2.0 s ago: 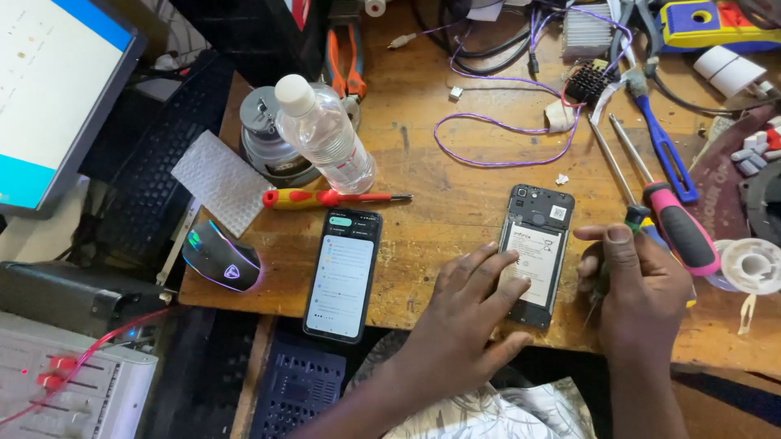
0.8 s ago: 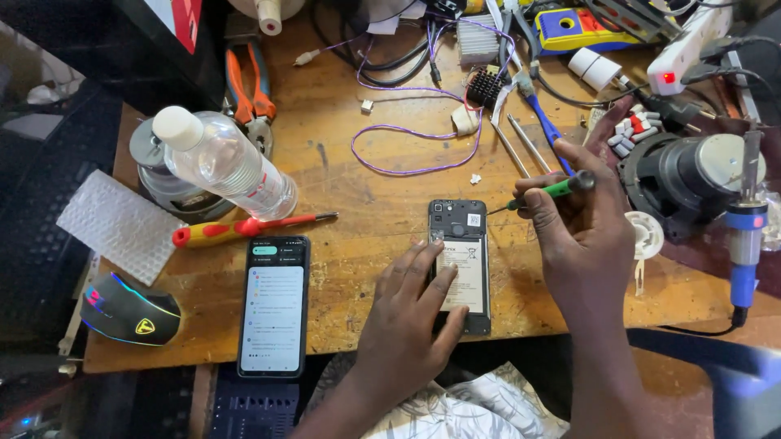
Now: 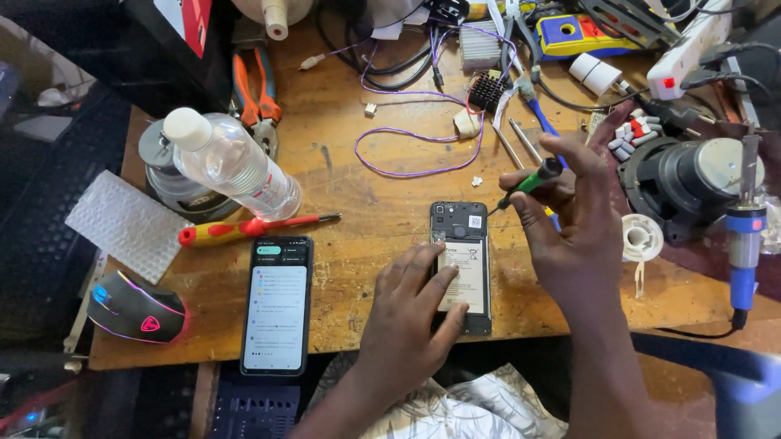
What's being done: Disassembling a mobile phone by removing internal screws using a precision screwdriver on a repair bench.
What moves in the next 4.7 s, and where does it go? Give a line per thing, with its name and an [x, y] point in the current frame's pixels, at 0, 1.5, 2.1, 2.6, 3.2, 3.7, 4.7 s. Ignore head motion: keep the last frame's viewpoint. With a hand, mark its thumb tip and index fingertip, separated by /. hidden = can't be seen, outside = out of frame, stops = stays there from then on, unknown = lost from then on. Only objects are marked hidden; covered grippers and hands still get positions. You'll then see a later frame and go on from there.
green and black precision screwdriver: [528, 184] [541, 184] [544, 191] [545, 191] [754, 189] [757, 199] [535, 200]
left hand: [464, 305]/[456, 270] [472, 221]/[475, 211] [464, 222]/[468, 212] [453, 226]/[464, 215] [480, 229]/[482, 217] [481, 228]/[482, 216] [449, 238]/[450, 217]
right hand: [519, 196]/[544, 143] [545, 184]/[572, 139] [550, 191]/[575, 147] [550, 191]/[571, 148] [753, 204]/[774, 194] outside [536, 196]/[560, 155]

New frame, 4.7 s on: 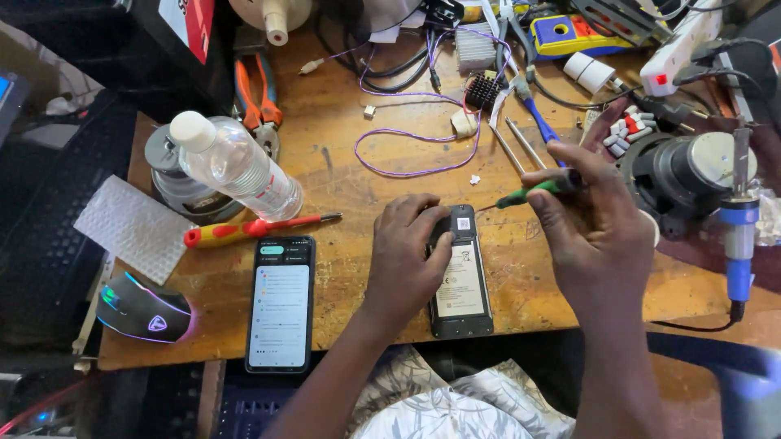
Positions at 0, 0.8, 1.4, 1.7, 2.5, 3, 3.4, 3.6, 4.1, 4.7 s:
green and black precision screwdriver: [531, 194] [505, 190] [511, 205] [498, 209] [493, 210] [483, 216] [489, 219] [489, 220] [494, 210] [522, 195]
left hand: [448, 234]/[449, 214] [448, 234]/[449, 214] [447, 233]/[448, 214] [448, 234]/[448, 213] [451, 237]/[452, 215] [470, 238]/[470, 219] [471, 240]/[472, 225] [474, 243]/[473, 227] [473, 242]/[473, 224] [478, 239]/[477, 221]
right hand: [532, 191]/[554, 150] [498, 190]/[505, 159] [514, 199]/[528, 160] [484, 209]/[491, 184] [508, 202]/[498, 186] [493, 215]/[483, 194] [497, 219]/[492, 199] [496, 216]/[493, 198] [500, 209]/[497, 186] [528, 190]/[549, 170]

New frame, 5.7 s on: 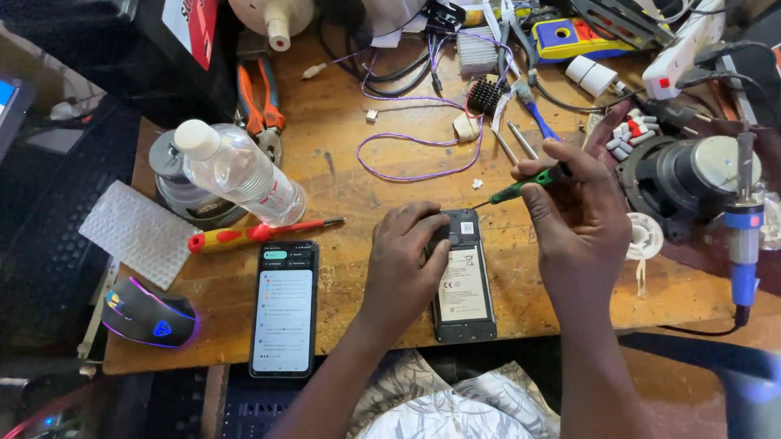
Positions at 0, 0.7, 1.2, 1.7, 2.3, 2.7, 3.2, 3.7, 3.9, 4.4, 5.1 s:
green and black precision screwdriver: [522, 187] [510, 188] [480, 184] [484, 186] [486, 184] [489, 182] [491, 178] [536, 170] [574, 164] [527, 179] [485, 180]
left hand: [446, 242]/[447, 221] [446, 241]/[446, 221] [446, 242]/[449, 223] [445, 241]/[448, 222] [446, 241]/[449, 221] [446, 241]/[449, 222] [445, 241]/[448, 223] [478, 211]/[479, 206] [480, 205]/[486, 206] [444, 237]/[443, 216] [443, 240]/[439, 219]
right hand: [526, 186]/[549, 148] [515, 187]/[530, 145] [490, 184]/[471, 156] [487, 180]/[483, 159] [491, 184]/[488, 151] [499, 176]/[492, 145] [486, 183]/[500, 140] [545, 165]/[575, 122] [583, 159]/[622, 118] [527, 178]/[552, 134] [480, 181]/[496, 145]

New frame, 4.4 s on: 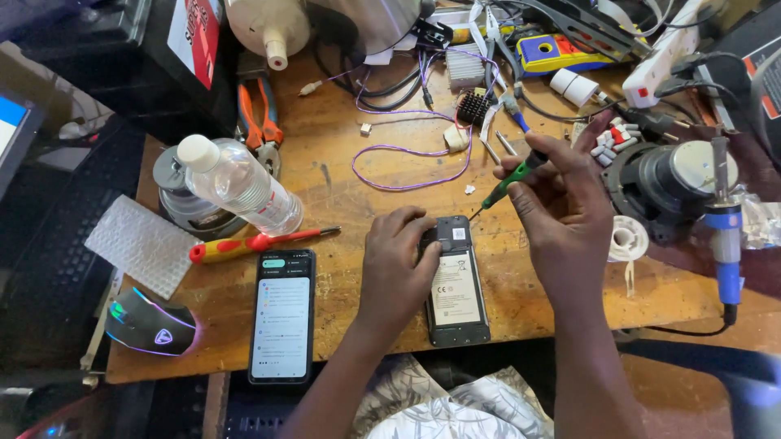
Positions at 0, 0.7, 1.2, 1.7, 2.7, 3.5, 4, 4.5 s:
green and black precision screwdriver: [509, 184] [470, 186] [470, 187] [459, 195] [458, 195] [456, 196] [457, 196] [462, 190]
right hand: [510, 183]/[530, 142] [466, 188]/[479, 154] [461, 184]/[477, 152] [465, 194]/[457, 176] [459, 195]/[447, 172] [463, 195]/[446, 171] [463, 198]/[447, 172] [456, 201]/[456, 159]

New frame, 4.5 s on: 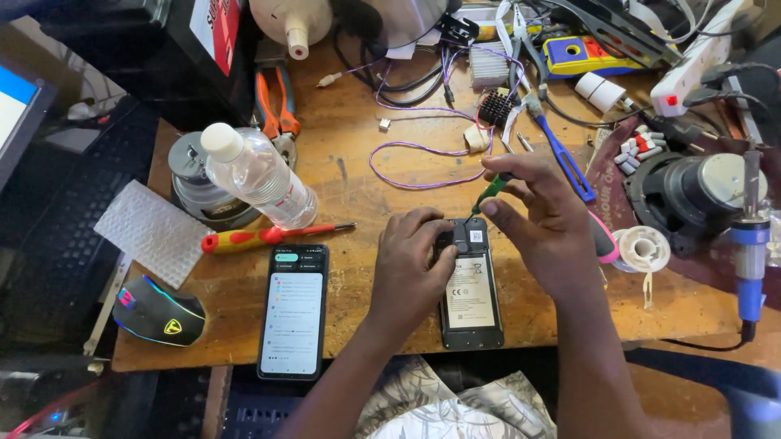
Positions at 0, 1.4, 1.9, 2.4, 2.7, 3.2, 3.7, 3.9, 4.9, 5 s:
green and black precision screwdriver: [491, 191] [593, 193] [507, 209] [508, 213] [504, 217] [510, 224] [493, 223] stops
left hand: [453, 248]/[453, 228] [472, 225]/[474, 208] [453, 261]/[446, 233] stops
right hand: [483, 202]/[486, 159] [606, 186]/[641, 145] [508, 207]/[525, 172] [511, 211]/[528, 177] [488, 221]/[506, 192] [496, 225]/[510, 203] [480, 225]/[478, 201] [485, 231]/[485, 194] [512, 219]/[500, 190] [498, 226]/[502, 204]

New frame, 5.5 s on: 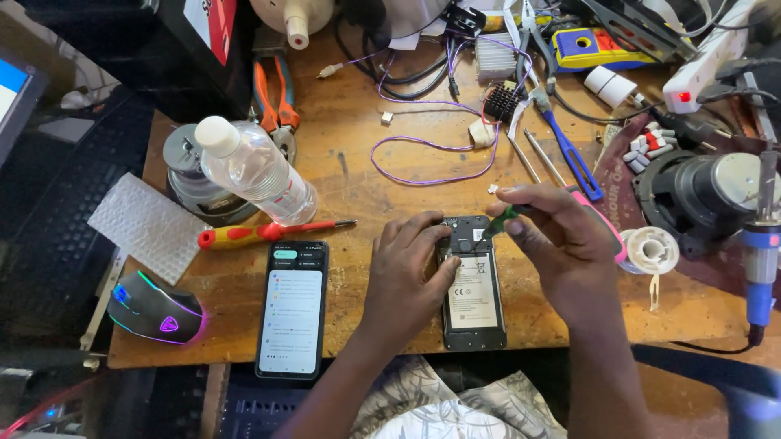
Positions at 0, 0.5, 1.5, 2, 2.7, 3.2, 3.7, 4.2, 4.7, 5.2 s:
green and black precision screwdriver: [499, 222] [530, 208] [583, 208] [505, 192] [488, 201] [474, 191] [483, 187] [488, 188] [486, 184] [486, 190]
right hand: [509, 227]/[509, 200] [543, 203]/[554, 168] [594, 204]/[622, 173] [512, 194]/[526, 154] [499, 202]/[500, 164] [476, 192]/[462, 165] [468, 202]/[477, 165] [479, 201]/[487, 168] [482, 191]/[484, 157] [490, 185]/[493, 167]

